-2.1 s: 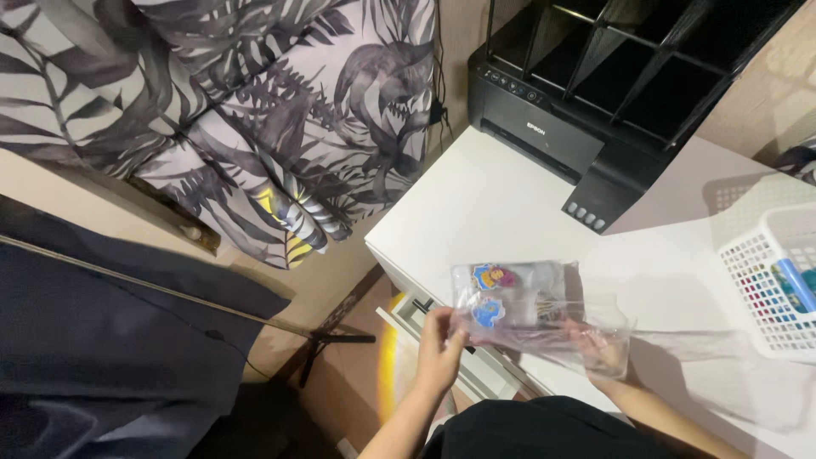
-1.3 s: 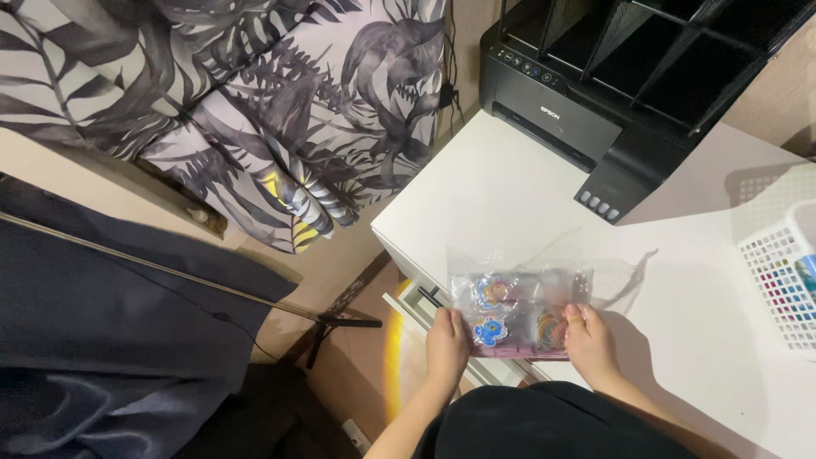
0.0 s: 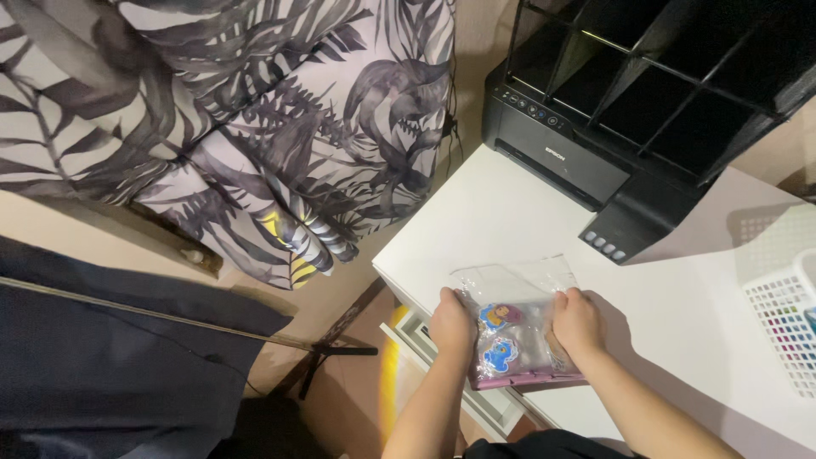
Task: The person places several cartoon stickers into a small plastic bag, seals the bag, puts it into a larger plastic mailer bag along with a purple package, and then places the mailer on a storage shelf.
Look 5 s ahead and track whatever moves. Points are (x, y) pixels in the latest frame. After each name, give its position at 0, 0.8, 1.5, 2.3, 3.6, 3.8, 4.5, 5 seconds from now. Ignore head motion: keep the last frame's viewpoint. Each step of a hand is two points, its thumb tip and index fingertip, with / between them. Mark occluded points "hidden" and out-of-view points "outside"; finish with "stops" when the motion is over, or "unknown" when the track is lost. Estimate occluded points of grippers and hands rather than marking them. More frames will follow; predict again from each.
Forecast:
clear plastic mailer with cartoon stickers and purple package: (520, 331) (559, 299) (550, 339) (549, 339) (553, 319) (555, 321) (544, 309) (595, 364)
left hand: (457, 293)/(458, 304) (505, 297)/(507, 299) (504, 386)/(500, 384) (514, 368)/(515, 363) (557, 348)/(581, 339) (553, 342)/(569, 325) (505, 329)/(526, 308) (547, 329)/(520, 320)
right hand: (561, 292)/(563, 305) (625, 310)/(618, 304) (606, 394)/(603, 390) (615, 359)/(602, 358) (604, 323)/(607, 336) (616, 326)/(629, 315) (577, 341)/(567, 313) (638, 328)/(646, 318)

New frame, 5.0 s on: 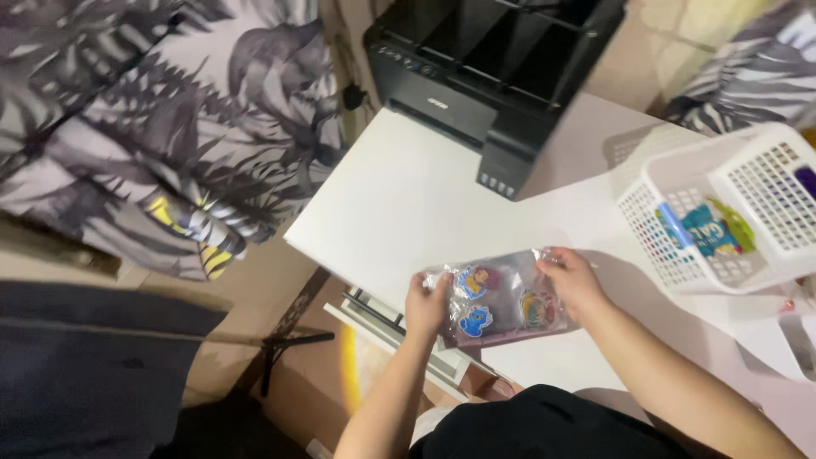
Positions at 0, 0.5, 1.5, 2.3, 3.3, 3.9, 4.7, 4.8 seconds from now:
clear plastic mailer with cartoon stickers and purple package: (500, 298) (508, 289) (508, 328) outside outside hidden hidden hidden
left hand: (448, 273)/(429, 272) (496, 292)/(491, 258) (505, 324)/(486, 300) outside outside unknown
right hand: (534, 259)/(541, 249) (508, 278)/(519, 255) (518, 356)/(560, 337) outside outside unknown

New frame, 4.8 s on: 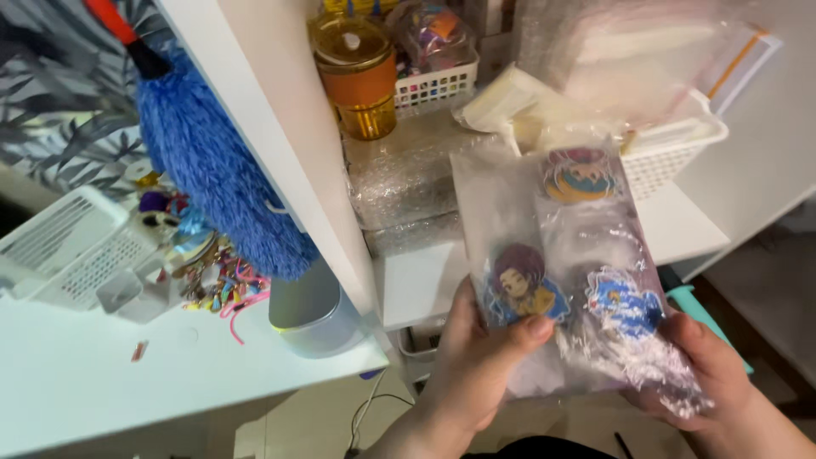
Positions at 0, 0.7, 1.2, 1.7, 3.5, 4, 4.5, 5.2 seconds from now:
clear plastic mailer with cartoon stickers and purple package: (570, 270) (549, 43) outside outside (382, 20) hidden hidden hidden
left hand: (541, 324)/(516, 279) (461, 200)/(432, 174) (489, 252)/(471, 223) (526, 180)/(497, 143) (487, 120)/(465, 97) (498, 428)/(502, 394) outside outside
right hand: (677, 319)/(607, 306) (588, 46)/(551, 19) outside outside (428, 29)/(448, 24) unknown

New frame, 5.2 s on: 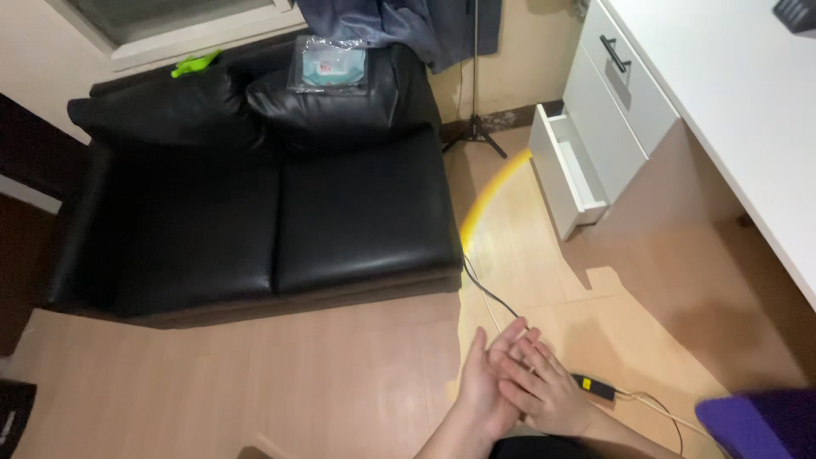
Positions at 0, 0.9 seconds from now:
left hand: (482, 328)/(525, 323) (644, 141)/(621, 128)
right hand: (510, 404)/(499, 384) (694, 117)/(620, 121)

